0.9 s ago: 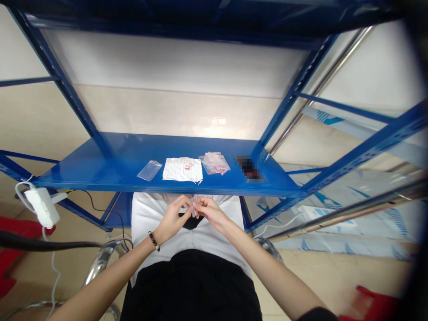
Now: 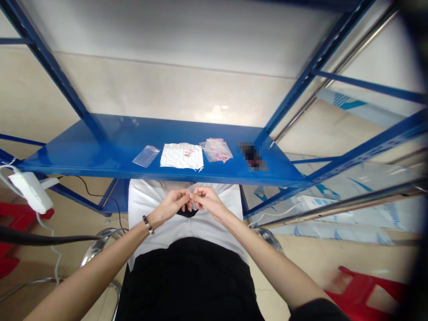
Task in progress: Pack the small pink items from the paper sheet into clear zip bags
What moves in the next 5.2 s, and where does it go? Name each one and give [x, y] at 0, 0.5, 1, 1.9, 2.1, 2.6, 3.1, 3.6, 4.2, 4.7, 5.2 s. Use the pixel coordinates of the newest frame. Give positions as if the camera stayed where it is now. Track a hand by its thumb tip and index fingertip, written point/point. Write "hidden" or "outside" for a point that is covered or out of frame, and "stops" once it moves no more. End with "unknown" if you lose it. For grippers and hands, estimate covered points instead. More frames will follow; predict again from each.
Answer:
small clear zip bag: [191, 199] [190, 198] [188, 196] [196, 192] [194, 189] [166, 145] [174, 151] [176, 150] [176, 148] [180, 147] [176, 145]
left hand: [195, 194]/[195, 203] [193, 194]/[191, 201] [181, 199]/[177, 204] [187, 190]/[189, 192] [185, 187]/[185, 189] [158, 149]/[158, 150] [167, 147]/[165, 150] [171, 144]/[168, 146] [174, 141]/[171, 142] [178, 136]/[177, 139] [168, 142]/[169, 143]
right hand: [190, 194]/[196, 201] [190, 190]/[194, 198] [194, 198]/[195, 195] [203, 182]/[202, 183] [204, 182]/[203, 176] [197, 143]/[201, 133] [195, 137]/[189, 136] [194, 137]/[187, 139] [194, 138]/[187, 142] [195, 139]/[188, 141] [198, 137]/[190, 140]

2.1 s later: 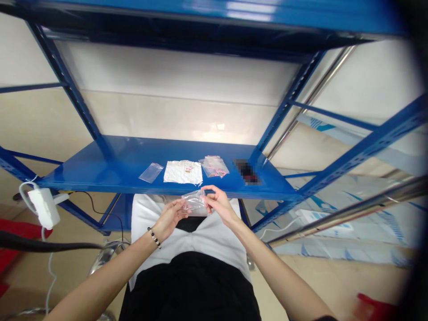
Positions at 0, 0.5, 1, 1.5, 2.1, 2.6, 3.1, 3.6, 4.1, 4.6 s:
small clear zip bag: [195, 203] [170, 164] [177, 169] [178, 167] [178, 166] [182, 165] [178, 163] [172, 163] [170, 169] [163, 165]
left hand: [186, 202]/[186, 203] [163, 167]/[163, 168] [171, 165]/[169, 167] [174, 162]/[172, 164] [177, 160]/[174, 160] [180, 156]/[179, 158] [172, 161]/[172, 161] [168, 165]/[167, 167] [165, 168]/[165, 168] [159, 166]/[158, 169]
right hand: [203, 196]/[202, 191] [197, 162]/[200, 153] [195, 156]/[190, 155] [194, 156]/[188, 158] [194, 157]/[187, 160] [195, 158]/[189, 159] [197, 156]/[190, 159] [198, 155]/[189, 158] [205, 156]/[198, 158] [199, 172]/[197, 175]

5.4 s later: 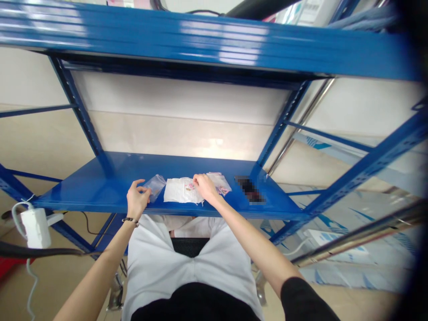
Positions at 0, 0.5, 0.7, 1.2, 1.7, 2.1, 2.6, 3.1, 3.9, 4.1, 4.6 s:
small clear zip bag: [154, 185] [164, 182] [177, 182] [185, 180] [184, 179] [182, 178] stops
left hand: [152, 188]/[146, 181] [162, 185]/[158, 180] [173, 179]/[171, 171] [182, 173]/[182, 161] [184, 169]/[184, 163] [181, 174]/[194, 154] [186, 170]/[188, 165] [181, 167]/[182, 169] [181, 169]/[181, 156] [182, 170]/[180, 160] [181, 169]/[180, 163]
right hand: [196, 181]/[193, 183] [192, 180]/[187, 180] [197, 180]/[192, 176] [198, 183]/[192, 178] [196, 183]/[191, 176] [191, 178]/[199, 161] [186, 170]/[183, 170] [184, 169]/[184, 171] [184, 167]/[184, 169] stops

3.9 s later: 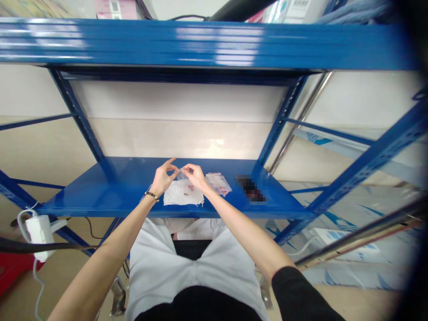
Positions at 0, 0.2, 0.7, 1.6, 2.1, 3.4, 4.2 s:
small clear zip bag: [180, 179] [180, 178] [178, 177] [180, 172] [161, 174] [153, 187] [153, 187]
left hand: [178, 172]/[178, 158] [180, 173]/[177, 163] [179, 172]/[178, 165] [180, 174]/[179, 172] [160, 176]/[160, 174] [160, 203]/[163, 204] [167, 208]/[171, 199]
right hand: [182, 169]/[182, 172] [182, 169]/[181, 171] [180, 168]/[180, 170] [182, 167]/[182, 169] [190, 180]/[186, 175] [173, 179]/[170, 172] [228, 167]/[225, 167]

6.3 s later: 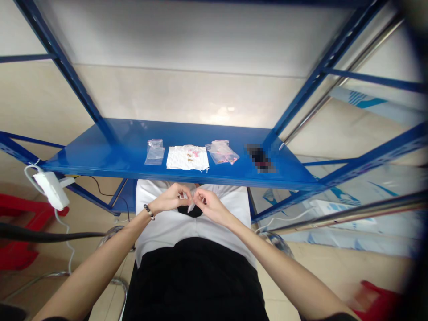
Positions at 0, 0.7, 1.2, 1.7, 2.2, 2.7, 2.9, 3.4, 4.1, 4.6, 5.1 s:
small clear zip bag: [191, 201] [191, 195] [192, 195] [195, 192] [197, 189] [175, 153] [178, 153] [183, 154] [187, 152] stops
left hand: [192, 202]/[193, 204] [184, 196]/[186, 200] [187, 197]/[187, 200] [184, 183]/[187, 186] [188, 187]/[191, 192] [169, 153]/[170, 155] [173, 151]/[173, 155] [180, 145]/[181, 149] [186, 136]/[185, 134] [189, 140]/[190, 125] [184, 141]/[195, 123]
right hand: [195, 200]/[197, 205] [200, 203]/[198, 203] [199, 200]/[201, 201] [204, 190]/[205, 191] [209, 183]/[208, 179] [201, 140]/[201, 133] [199, 139]/[198, 134] [195, 142]/[191, 140] [195, 143]/[190, 145] stops

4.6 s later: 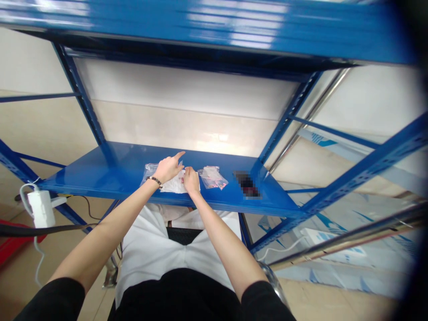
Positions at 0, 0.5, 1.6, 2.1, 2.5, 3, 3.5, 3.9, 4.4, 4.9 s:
small clear zip bag: [180, 175] [180, 173] [179, 169] [179, 170] [180, 170] [180, 166] [180, 167] [180, 167] stops
left hand: [182, 165]/[184, 152] [177, 165]/[188, 150] [178, 162]/[190, 148] [178, 162]/[190, 150] [180, 161]/[194, 150] [177, 159]/[179, 158] [175, 160]/[178, 162] [176, 159]/[177, 161] [178, 162]/[179, 163] [179, 164]/[180, 164]
right hand: [189, 167]/[184, 170] [189, 166]/[185, 169] [188, 167]/[189, 165] [187, 167]/[183, 168] [187, 165]/[186, 159] [187, 155]/[185, 157] [184, 157]/[183, 158] [186, 157]/[184, 158] [182, 160]/[182, 161] [182, 159]/[181, 160]

